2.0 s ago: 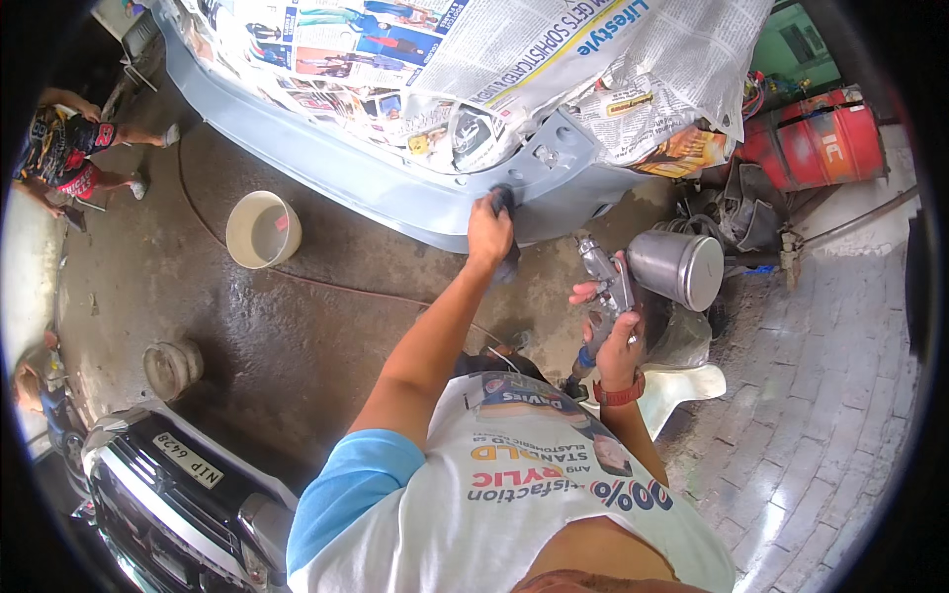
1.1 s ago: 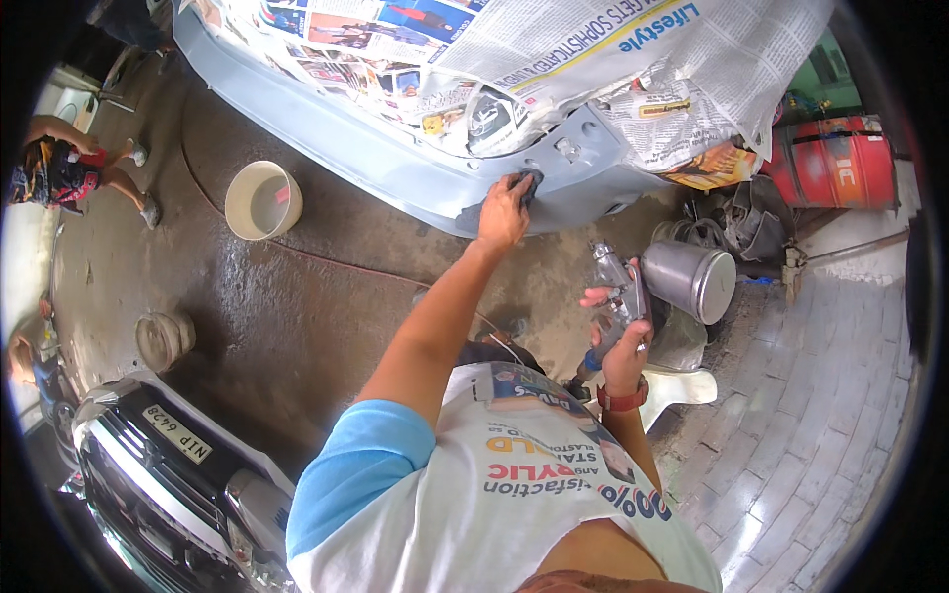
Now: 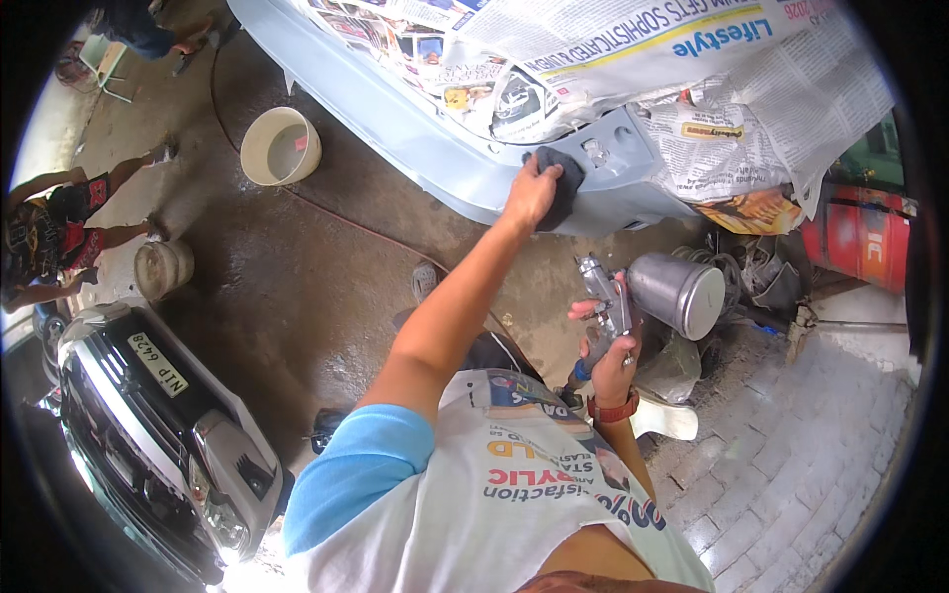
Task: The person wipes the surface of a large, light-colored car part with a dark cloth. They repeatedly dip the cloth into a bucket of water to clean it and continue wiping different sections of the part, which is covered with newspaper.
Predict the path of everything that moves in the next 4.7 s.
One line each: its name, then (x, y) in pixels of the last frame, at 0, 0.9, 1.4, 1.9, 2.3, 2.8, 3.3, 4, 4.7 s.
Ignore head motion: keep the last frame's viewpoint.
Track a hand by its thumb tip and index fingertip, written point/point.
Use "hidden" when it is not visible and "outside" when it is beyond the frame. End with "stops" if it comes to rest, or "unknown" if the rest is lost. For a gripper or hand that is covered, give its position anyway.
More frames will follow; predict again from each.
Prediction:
dark cloth: (559, 184) (471, 168) (339, 61) (378, 93) (478, 166) (387, 123) (288, 50) (314, 47) (320, 61)
metal spray gun with cup: (614, 299) (548, 263) (399, 185) (389, 176) (478, 241) (480, 245) (325, 149) (272, 115) (249, 180)
left hand: (555, 168)/(548, 160) (482, 177)/(458, 146) (339, 55)/(319, 39) (397, 92)/(367, 68) (504, 173)/(470, 142) (403, 128)/(371, 106) (292, 39)/(269, 34) (318, 50)/(309, 28) (325, 72)/(324, 42)
right hand: (637, 341)/(617, 274) (562, 292)/(550, 247) (385, 195)/(424, 180) (374, 184)/(412, 170) (475, 262)/(497, 229) (483, 266)/(497, 231) (298, 150)/(355, 146) (242, 113)/(302, 116) (218, 194)/(278, 177)

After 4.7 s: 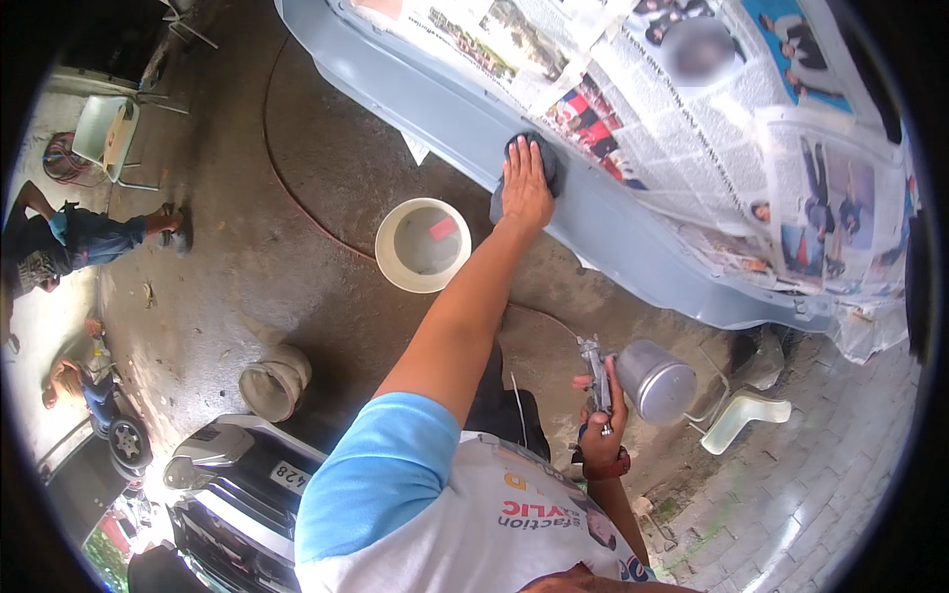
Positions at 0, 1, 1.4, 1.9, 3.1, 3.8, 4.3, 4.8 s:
dark cloth: (529, 169) (396, 69) (366, 56) outside (331, 50) (329, 76) (341, 78) (341, 76)
metal spray gun with cup: (599, 377) (396, 305) (372, 263) (381, 259) (385, 280) (319, 197) (325, 203) (318, 194)
left hand: (539, 184)/(529, 142) (399, 64)/(378, 32) (365, 50)/(339, 33) outside (324, 67)/(340, 41) (340, 60)/(336, 34) (348, 68)/(342, 37) (347, 68)/(342, 37)
right hand: (601, 411)/(608, 358) (378, 324)/(422, 302) (338, 285)/(399, 262) (352, 275)/(408, 257) (359, 300)/(411, 275) (287, 205)/(345, 202) (284, 214)/(354, 211) (276, 203)/(346, 203)

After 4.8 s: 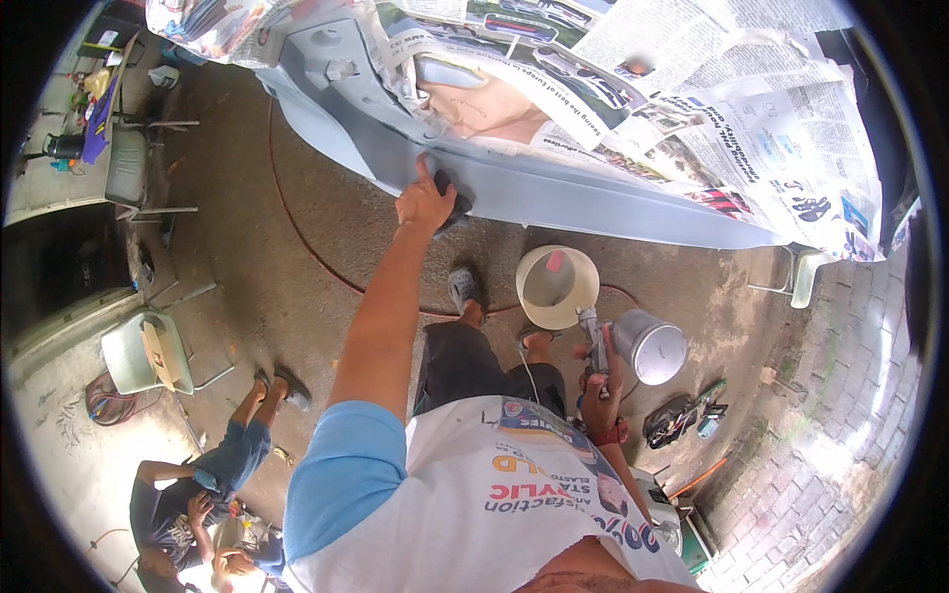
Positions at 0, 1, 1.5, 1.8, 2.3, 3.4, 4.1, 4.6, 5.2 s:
dark cloth: (451, 199) (454, 200) (455, 200) (454, 200) (456, 200) (412, 162) (435, 174) (440, 193) (442, 213)
metal spray gun with cup: (599, 344) (589, 341) (588, 340) (588, 340) (587, 341) (592, 338) (598, 340) (591, 335) (580, 337)
left hand: (452, 188)/(417, 156) (454, 190)/(419, 156) (455, 191)/(419, 157) (453, 191)/(417, 154) (454, 191)/(419, 157) (416, 182)/(413, 144) (436, 190)/(429, 153) (431, 195)/(419, 161) (430, 201)/(416, 162)
right hand: (600, 375)/(602, 331) (591, 373)/(595, 328) (589, 372)/(593, 328) (589, 371)/(593, 326) (587, 371)/(592, 326) (591, 367)/(597, 325) (599, 373)/(605, 329) (586, 366)/(596, 324) (574, 367)/(584, 326)

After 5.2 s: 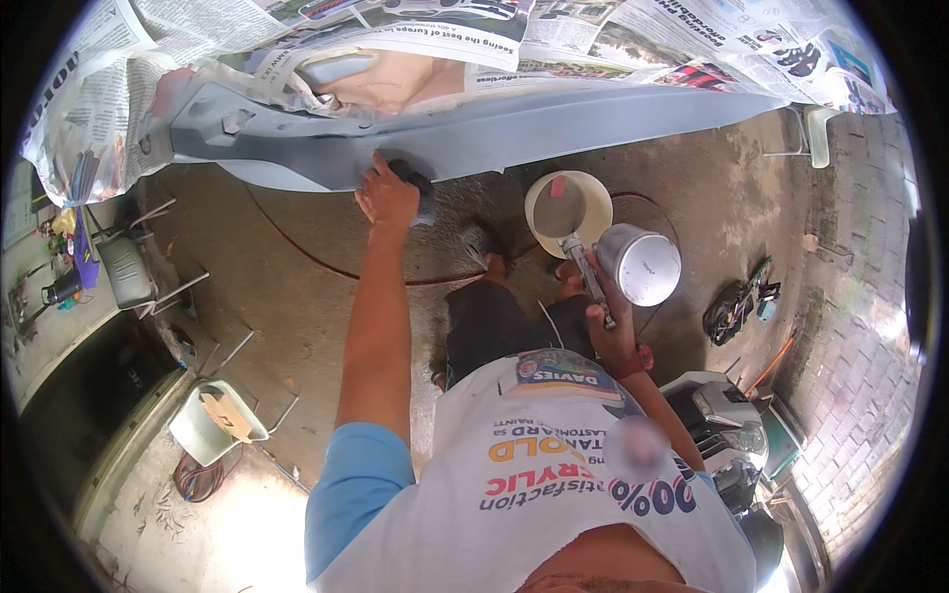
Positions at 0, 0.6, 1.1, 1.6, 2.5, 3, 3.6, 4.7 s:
dark cloth: (415, 190) (414, 188) (415, 189) (416, 187) (418, 186) (421, 213) (394, 159) (540, 346)
metal spray gun with cup: (587, 273) (586, 273) (587, 275) (584, 277) (584, 277) (586, 276) (586, 285) (629, 242)
left hand: (399, 183)/(370, 153) (398, 175)/(362, 147) (399, 172)/(365, 145) (401, 172)/(369, 146) (405, 173)/(370, 144) (384, 203)/(392, 194) (426, 168)/(390, 135) (536, 333)/(520, 318)
right hand: (589, 308)/(591, 258) (595, 314)/(592, 254) (590, 315)/(591, 259) (592, 314)/(589, 257) (586, 315)/(590, 257) (586, 310)/(591, 259) (585, 321)/(591, 269) (628, 252)/(622, 224)

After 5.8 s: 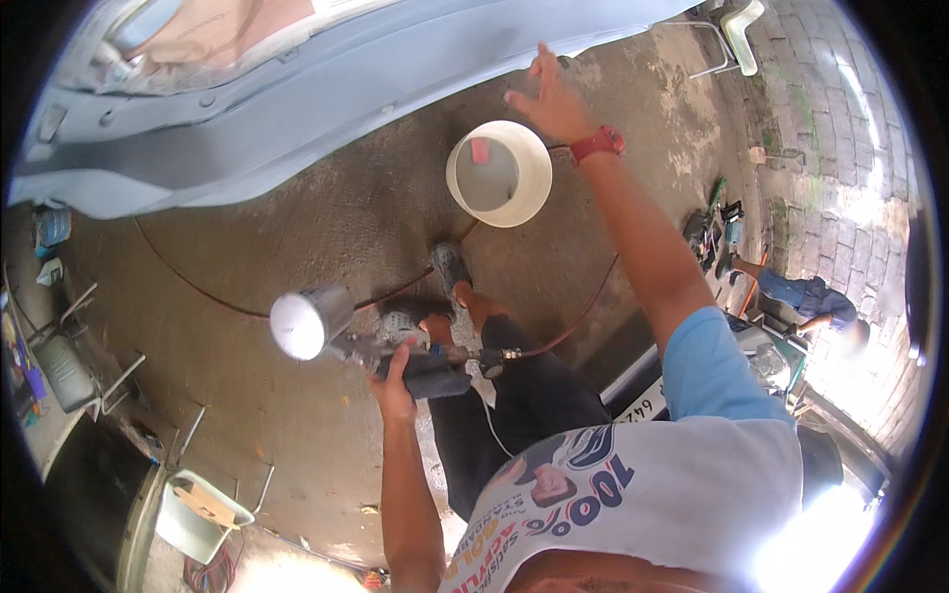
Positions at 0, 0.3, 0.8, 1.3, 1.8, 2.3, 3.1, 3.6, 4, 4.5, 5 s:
dark cloth: (430, 378) (420, 330) (380, 262) (382, 295) (338, 301) (331, 294) (329, 287) (327, 288) (327, 290) (333, 285) (332, 282)
metal spray gun with cup: (371, 353) (359, 307) (337, 235) (335, 272) (298, 283) (301, 275) (300, 268) (299, 269) (299, 269) (303, 266) (304, 262)
black sandpaper piece: hidden hidden hidden hidden hidden (492, 175) (498, 186) stops
black sandpaper piece: hidden hidden hidden hidden hidden hidden hidden hidden hidden (476, 174) (499, 159)
left hand: (403, 347)/(388, 335) (374, 307)/(387, 294) (347, 233)/(343, 224) (357, 271)/(338, 264) (311, 280)/(303, 276) (306, 272)/(307, 268) (307, 266)/(309, 261) (306, 267)/(308, 263) (306, 267)/(308, 264) (311, 264)/(312, 259) (311, 260)/(313, 257)
right hand: (508, 97)/(542, 52) (510, 72)/(518, 43) (488, 81)/(489, 66) (486, 189)/(493, 179) (474, 189)/(470, 185) (503, 146)/(493, 148) (514, 147)/(505, 139) (508, 151)/(503, 137) (481, 182)/(495, 163) (478, 171)/(473, 162) (513, 154)/(502, 146)

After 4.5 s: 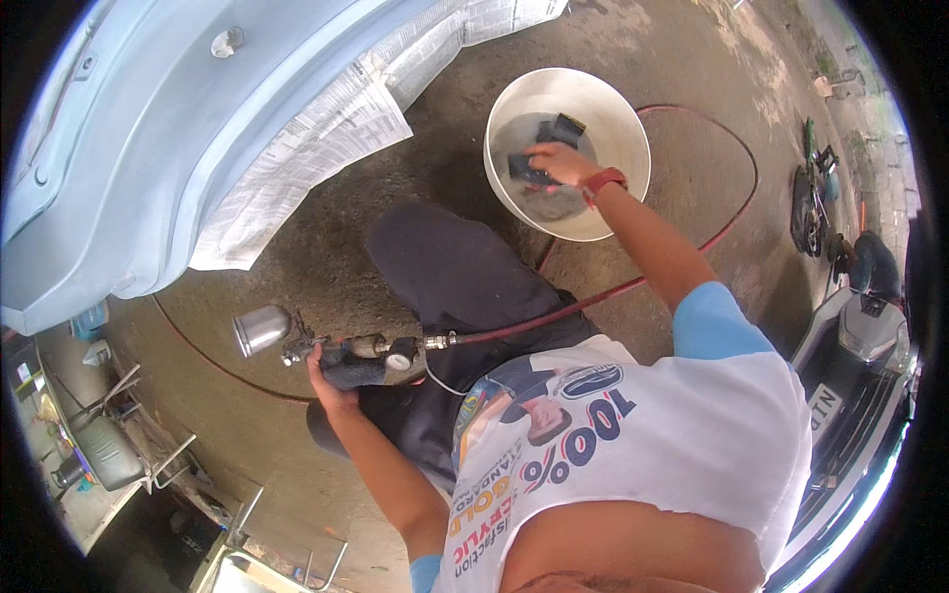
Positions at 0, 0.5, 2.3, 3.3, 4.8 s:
dark cloth: (353, 369) (352, 365) (362, 362) (366, 353) (375, 339)
metal spray gun with cup: (307, 348) (308, 343) (316, 348) (323, 345) (326, 327)
black sandpaper piece: (529, 169) (555, 131) (549, 212) (565, 167) hidden
left hand: (314, 346)/(321, 337) (314, 340)/(322, 333) (323, 343)/(332, 334) (324, 333)/(335, 325) (331, 328)/(329, 318)
right hand: (531, 163)/(521, 153) (574, 117)/(552, 110) (542, 212)/(559, 216) (584, 157)/(583, 143) (88, 152)/(74, 168)

